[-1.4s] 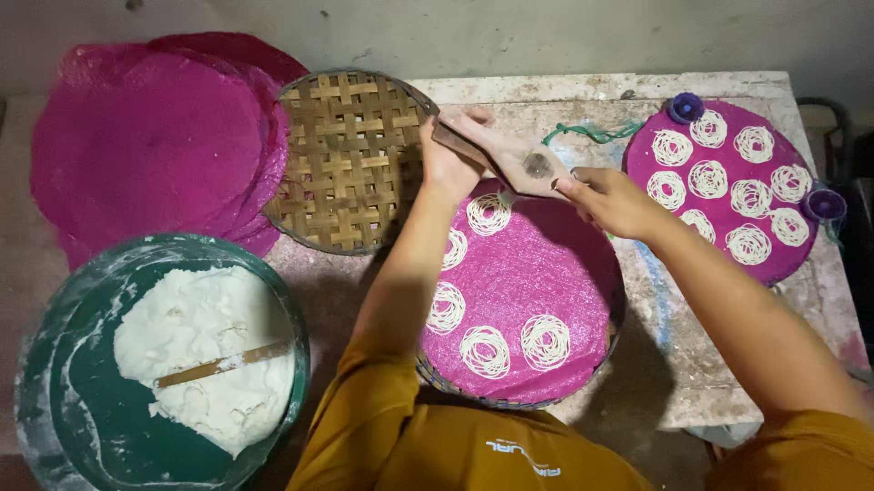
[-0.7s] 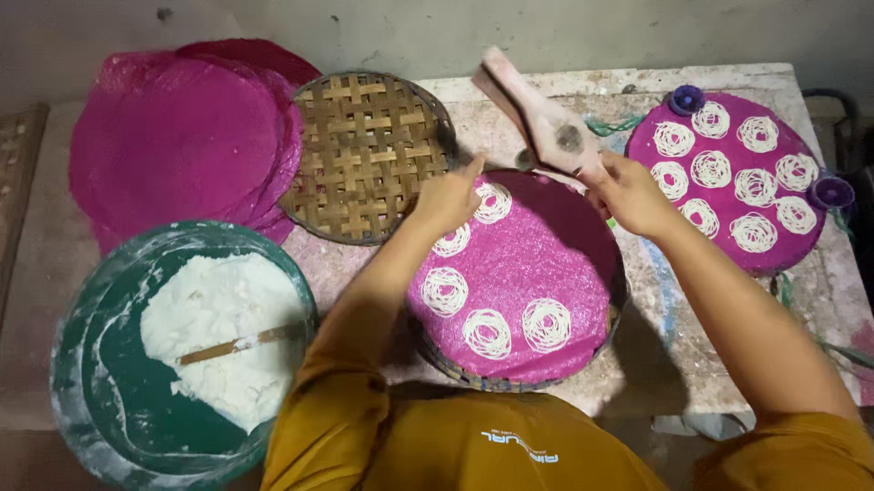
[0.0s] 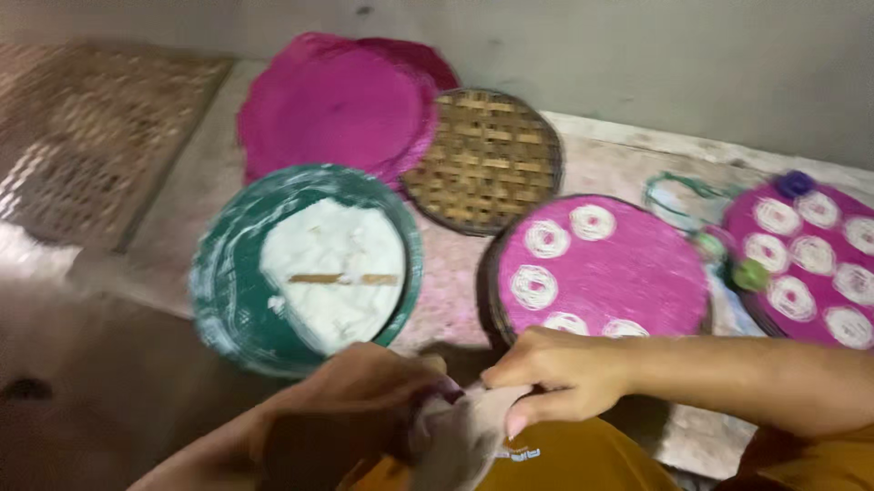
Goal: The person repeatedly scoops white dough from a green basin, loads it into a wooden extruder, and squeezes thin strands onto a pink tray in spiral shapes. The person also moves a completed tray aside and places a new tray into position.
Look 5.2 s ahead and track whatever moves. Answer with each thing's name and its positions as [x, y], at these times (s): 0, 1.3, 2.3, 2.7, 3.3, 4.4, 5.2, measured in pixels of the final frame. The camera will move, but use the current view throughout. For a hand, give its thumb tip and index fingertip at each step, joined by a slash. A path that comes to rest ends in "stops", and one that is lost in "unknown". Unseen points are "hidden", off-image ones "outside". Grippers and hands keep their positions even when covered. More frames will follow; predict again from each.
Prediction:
wooden dough extruder: [457, 430] [260, 273] [224, 293] [267, 282] [261, 280] [243, 261] [374, 267]
flat wooden spatula: [343, 280] hidden hidden [356, 260] [289, 252] [290, 231] hidden
left hand: [423, 401]/[418, 423] [279, 264]/[259, 249] [246, 276]/[213, 268] [278, 276]/[240, 255] [290, 286]/[275, 265] [264, 258]/[236, 235] [361, 335]/[370, 327]
right hand: [516, 440]/[522, 407] [270, 264]/[241, 258] [374, 297]/[374, 293] [395, 251]/[382, 255] [366, 236]/[357, 233] [331, 236]/[316, 222] [413, 216]/[343, 202]

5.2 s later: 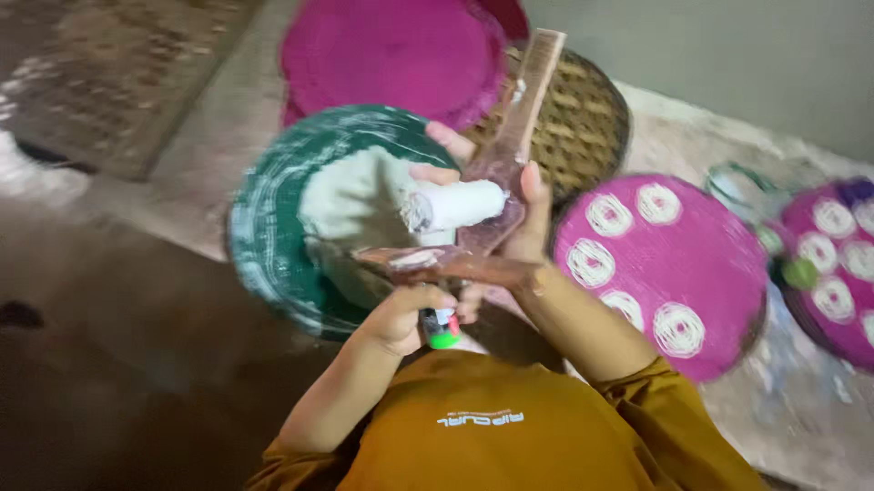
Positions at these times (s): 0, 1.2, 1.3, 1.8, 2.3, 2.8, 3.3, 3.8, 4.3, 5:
wooden dough extruder: [471, 232] [755, 312] [744, 300] [709, 283] [705, 282] [715, 275] [731, 261] [732, 236] [733, 223] [735, 225]
left hand: [445, 301]/[452, 293] [659, 207]/[718, 183] [654, 194]/[688, 185] [618, 184]/[637, 195] [624, 179]/[635, 194] [635, 218]/[641, 252] [628, 269]/[624, 228] [653, 149]/[668, 155] [658, 142]/[666, 153] [672, 164]/[692, 188]
right hand: [537, 181]/[445, 158] [807, 345]/[720, 364] [797, 329]/[721, 358] [751, 318]/[727, 367] [744, 316]/[730, 370] [759, 310]/[735, 340] [770, 303]/[735, 330] [773, 264]/[755, 320] [768, 251]/[764, 296] [773, 252]/[766, 295]

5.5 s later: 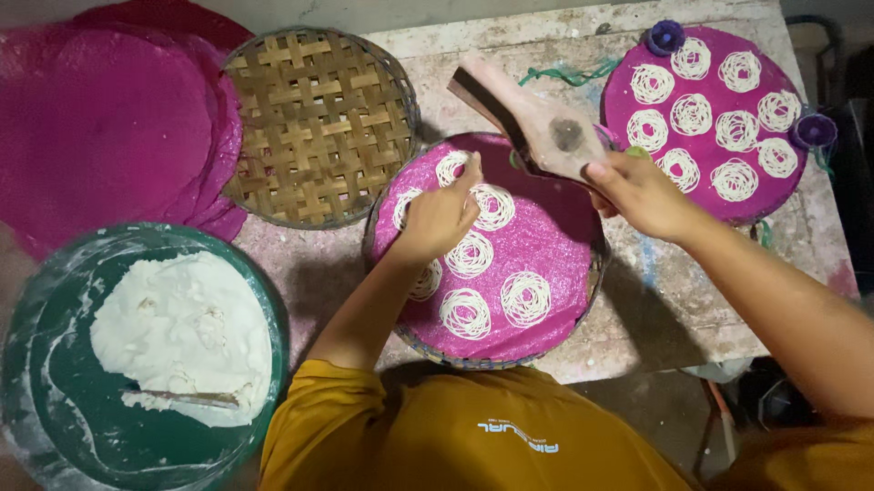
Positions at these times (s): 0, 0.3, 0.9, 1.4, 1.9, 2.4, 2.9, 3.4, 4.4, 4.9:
wooden dough extruder: [553, 136] [559, 229] [563, 213] [568, 197] [569, 191] [588, 177] [555, 151] [554, 148] [643, 125] [522, 291]
left hand: [474, 197]/[475, 149] [424, 156]/[468, 157] [445, 139]/[470, 163] [449, 121]/[474, 150] [503, 170]/[527, 203] [525, 181]/[528, 171] [447, 67]/[481, 94] [450, 68]/[481, 96] [538, 167]/[564, 98] [594, 343]/[609, 348]
right hand: [589, 164]/[594, 197] [613, 239]/[610, 289] [602, 232]/[612, 249] [606, 220]/[620, 232] [610, 218]/[622, 244] [630, 209]/[631, 243] [588, 172]/[600, 181] [590, 168]/[597, 190] [673, 167]/[656, 201] [612, 363]/[659, 296]

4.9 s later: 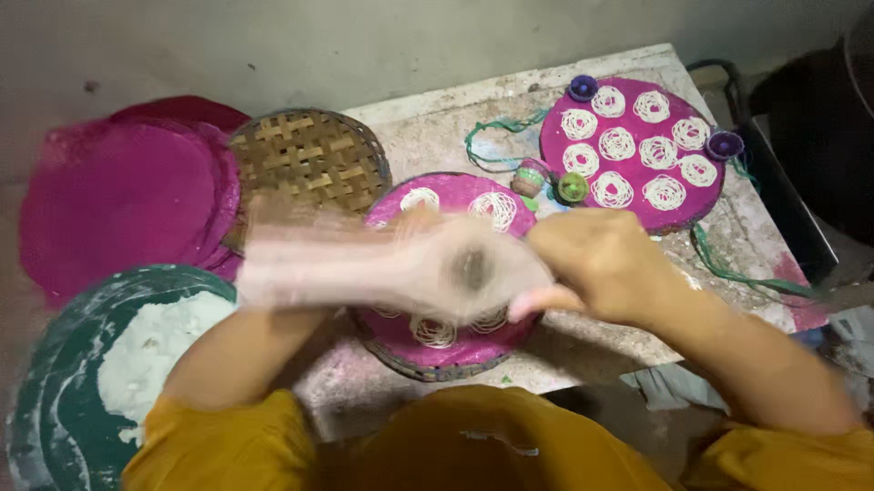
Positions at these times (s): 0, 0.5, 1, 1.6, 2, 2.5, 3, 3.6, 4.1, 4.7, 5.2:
wooden dough extruder: [444, 269] [414, 452] [356, 327] [323, 338] [330, 328] [227, 349] [115, 413] [89, 439] [93, 439] [94, 426] [166, 393]
flat wooden spatula: [175, 420] [175, 420] [175, 420] [175, 420] [175, 420] [175, 420] [175, 420] [175, 420] [186, 366] [187, 366] hidden
left hand: [508, 306]/[522, 310] [367, 423]/[380, 416] [368, 383]/[386, 374] [371, 393]/[348, 368] [360, 364]/[358, 343] [266, 338]/[229, 337] [143, 390]/[100, 398] [116, 410]/[52, 423] [112, 412]/[55, 423] [112, 403]/[61, 408] [196, 385]/[178, 368]
right hand: [519, 317]/[553, 261] [493, 460]/[492, 430] [434, 207]/[409, 203] [517, 203]/[510, 195] [521, 205]/[516, 197] [269, 302]/[239, 283] [173, 347]/[154, 338] [151, 357]/[105, 363] [217, 359]/[220, 352] [187, 360]/[207, 355] [167, 386]/[158, 380]

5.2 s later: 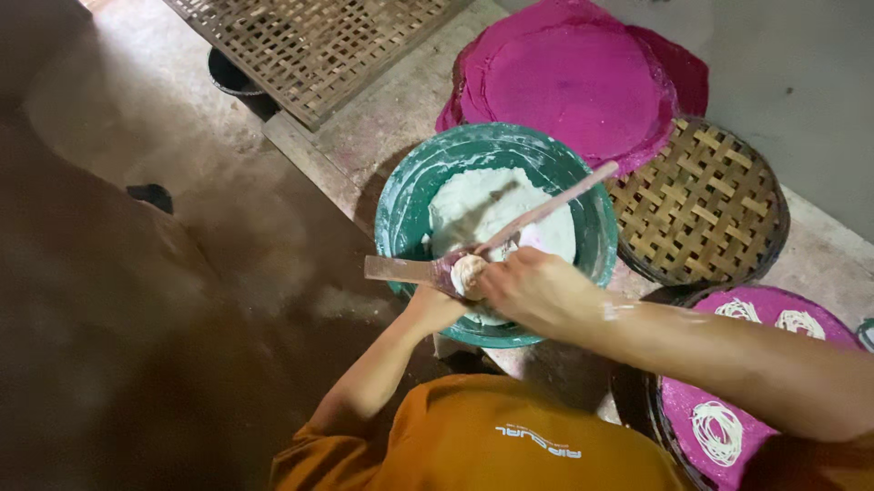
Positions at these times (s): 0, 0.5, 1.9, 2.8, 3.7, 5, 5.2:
wooden dough extruder: [464, 270] [477, 250] [456, 198] [725, 447] outside outside outside
flat wooden spatula: hidden hidden [507, 223] [463, 279] stops
pink-lined woven tray with dough spirals: [758, 382] [758, 382] [758, 382] [758, 382] [728, 426] [768, 447] [768, 447]
left hand: [486, 289]/[486, 263] [493, 275]/[491, 240] [475, 213]/[463, 174] [686, 470]/[699, 431] [645, 447]/[615, 385] [830, 469]/outside [832, 448]/[856, 460]
right hand: [510, 290]/[508, 279] [536, 257]/[530, 252] [526, 244]/[513, 210] outside outside outside outside

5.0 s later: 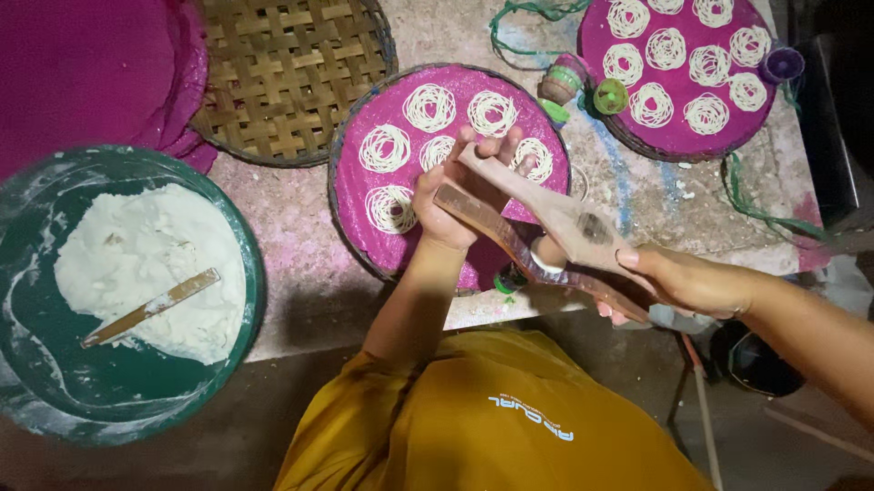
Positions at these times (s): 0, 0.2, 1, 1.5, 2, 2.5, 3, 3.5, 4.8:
wooden dough extruder: [567, 239] [559, 225] [526, 207] [547, 189] [574, 164] [647, 163] [644, 191] [706, 223] [494, 212]
round pink mesh sheet: [82, 68] [82, 68] [82, 68] [82, 68] [82, 68] [82, 68] [65, 40] outside [460, 159]
left hand: [433, 173]/[466, 141] [435, 150]/[452, 143] [415, 127]/[432, 133] [452, 117]/[482, 116] [495, 218]/[483, 170] [244, 99]/[220, 63] [154, 57]/[150, 56] outside [328, 163]/[402, 122]
right hand: [619, 249]/[598, 291] [606, 235]/[602, 284] [564, 230]/[580, 269] [590, 213]/[601, 250] [609, 204]/[603, 232] [658, 236]/[607, 209] [641, 258]/[593, 225] [705, 290]/[647, 247] [541, 214]/[540, 258]

